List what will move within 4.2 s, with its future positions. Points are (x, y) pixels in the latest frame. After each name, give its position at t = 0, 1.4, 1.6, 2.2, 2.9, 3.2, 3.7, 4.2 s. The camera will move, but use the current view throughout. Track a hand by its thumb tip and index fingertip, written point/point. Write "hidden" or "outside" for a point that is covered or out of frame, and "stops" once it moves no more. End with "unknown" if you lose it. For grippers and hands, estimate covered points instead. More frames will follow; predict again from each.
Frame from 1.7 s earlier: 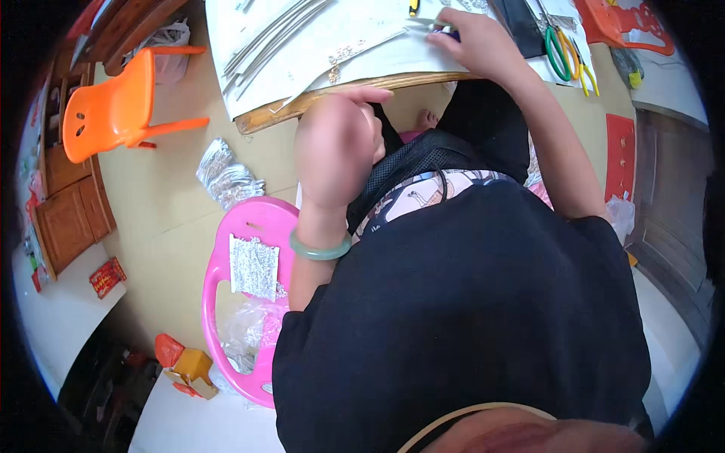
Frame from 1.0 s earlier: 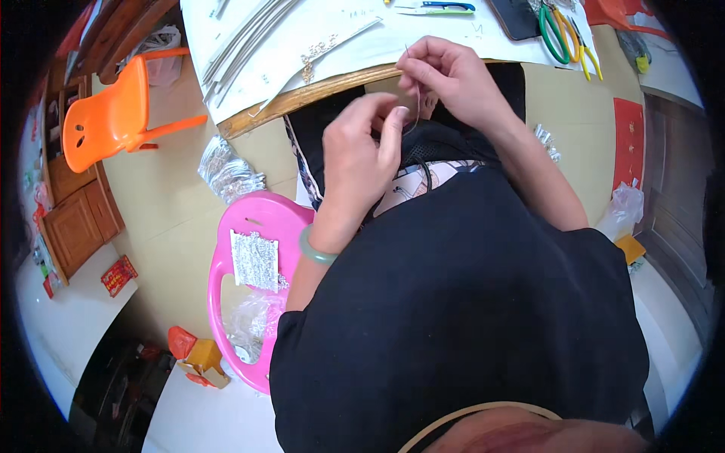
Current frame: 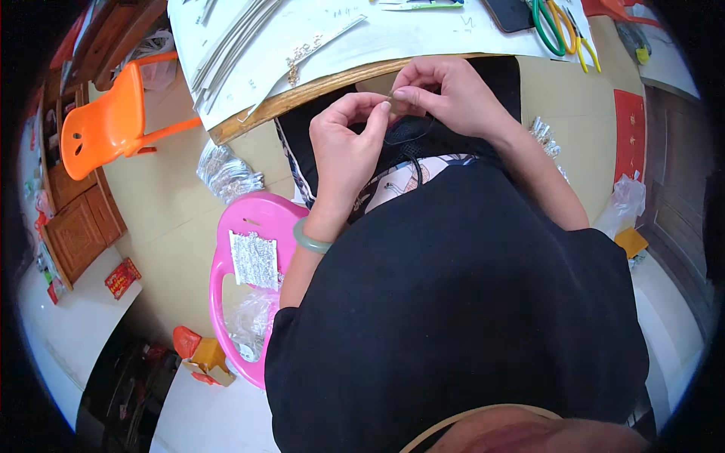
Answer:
thin clear thread: (412, 134) (396, 126) (397, 123) hidden hidden hidden hidden hidden
left hand: (383, 104)/(386, 102) (389, 116)/(389, 118) (382, 114)/(384, 118) (304, 95)/(305, 94) (264, 58)/(265, 52) (271, 64)/(272, 57) (267, 77)/(265, 68) (263, 59)/(264, 51)
right hand: (401, 95)/(400, 93) (400, 111)/(406, 104) (419, 85)/(424, 79) (609, 8)/(609, 7) unknown

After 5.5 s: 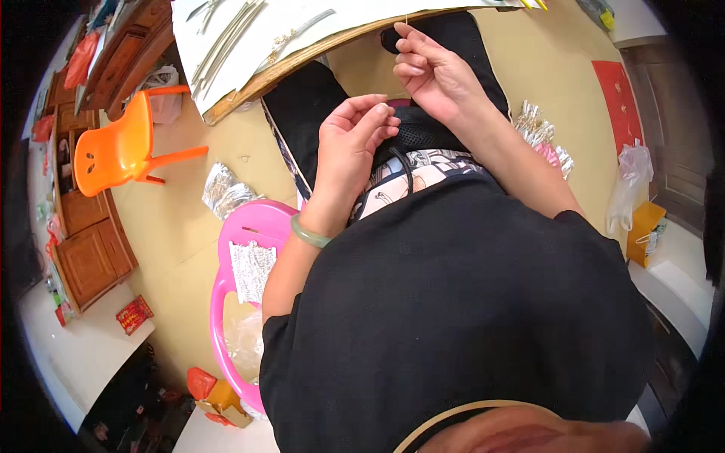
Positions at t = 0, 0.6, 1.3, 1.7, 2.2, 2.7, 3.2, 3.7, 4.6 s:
thin clear thread: (394, 106) (388, 103) (388, 104) (384, 76) (369, 101) (365, 101) (368, 100) (373, 101) (374, 103)
thin sewing needle: (406, 20) (393, 31) (395, 34) (384, 63) (371, 101) (365, 100) (368, 98) (372, 98) hidden
left hand: (382, 107)/(384, 98) (373, 106)/(381, 96) (371, 105)/(378, 100) (360, 102)/(367, 99) (356, 101)/(363, 98) (358, 102)/(366, 99) (361, 103)/(366, 99) (371, 105)/(372, 99) (375, 106)/(375, 101)
right hand: (415, 34)/(398, 28) (404, 43)/(384, 37) (404, 50)/(384, 44) (398, 44)/(393, 31) (380, 99)/(380, 90) stops

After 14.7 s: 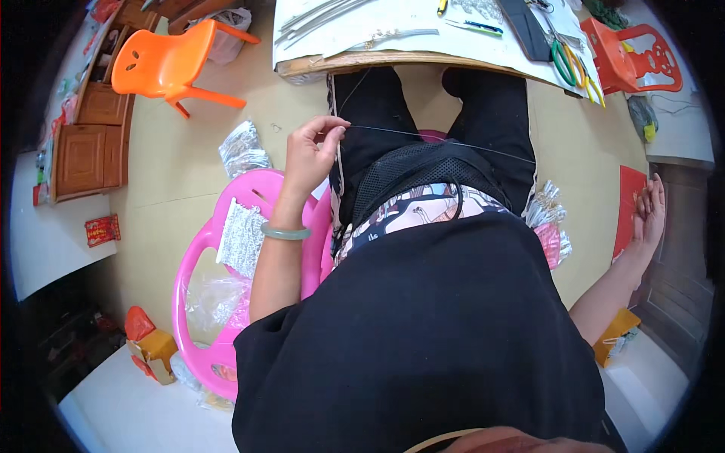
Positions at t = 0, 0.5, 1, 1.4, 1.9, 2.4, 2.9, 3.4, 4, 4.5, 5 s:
thin clear thread: (442, 139) (442, 142) (443, 134) (446, 136) (446, 130) (483, 139) (436, 98) (413, 87) hidden hidden (443, 123)
left hand: (339, 129)/(345, 127) (343, 132)/(347, 130) (337, 120)/(342, 118) (338, 123)/(345, 120) (315, 109)/(315, 96) (47, 146)/(42, 131) (194, 42)/(200, 27) (195, 7)/(197, 3) (100, 167)/(102, 159) (441, 93)/(446, 86) (421, 114)/(427, 108)
right hand: (656, 184)/(652, 171) (661, 190)/(658, 178) (667, 202)/(665, 191) (664, 204)/(663, 195) (662, 205)/(661, 195) (668, 186)/(667, 179) (644, 210)/(644, 208) (612, 239)/(611, 239) (610, 173)/(609, 173) (545, 128)/(552, 83) (466, 130)/(464, 132)

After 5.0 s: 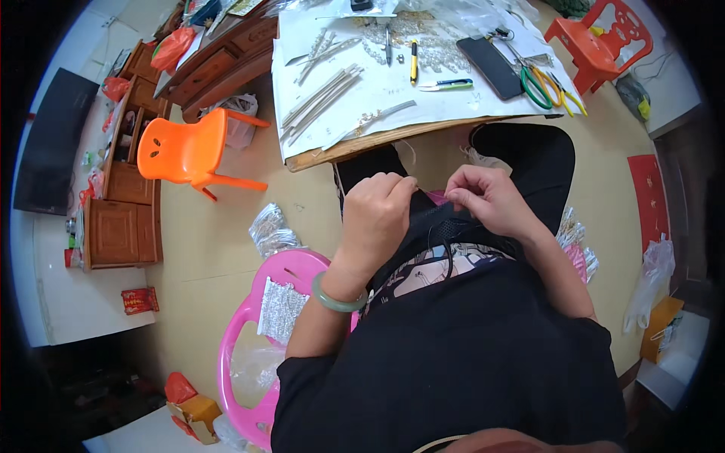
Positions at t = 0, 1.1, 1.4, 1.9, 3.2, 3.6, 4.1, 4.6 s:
thin clear thread: (431, 194) (418, 189) (421, 143) (425, 197) (435, 198) (462, 187) (472, 159) (465, 161)
left hand: (410, 191)/(413, 185) (413, 194)/(410, 158) (405, 185)/(394, 153) (422, 203)/(416, 164) (454, 244)/(434, 155) (453, 207)/(467, 201) (422, 187)/(432, 197) (374, 176)/(385, 174)
right hand: (453, 194)/(452, 196) (436, 208)/(422, 184) (479, 161)/(479, 131) (434, 208)/(434, 199) (438, 194)/(437, 197) (480, 153)/(474, 156) (538, 135)/(525, 129) (599, 141)/(584, 128)

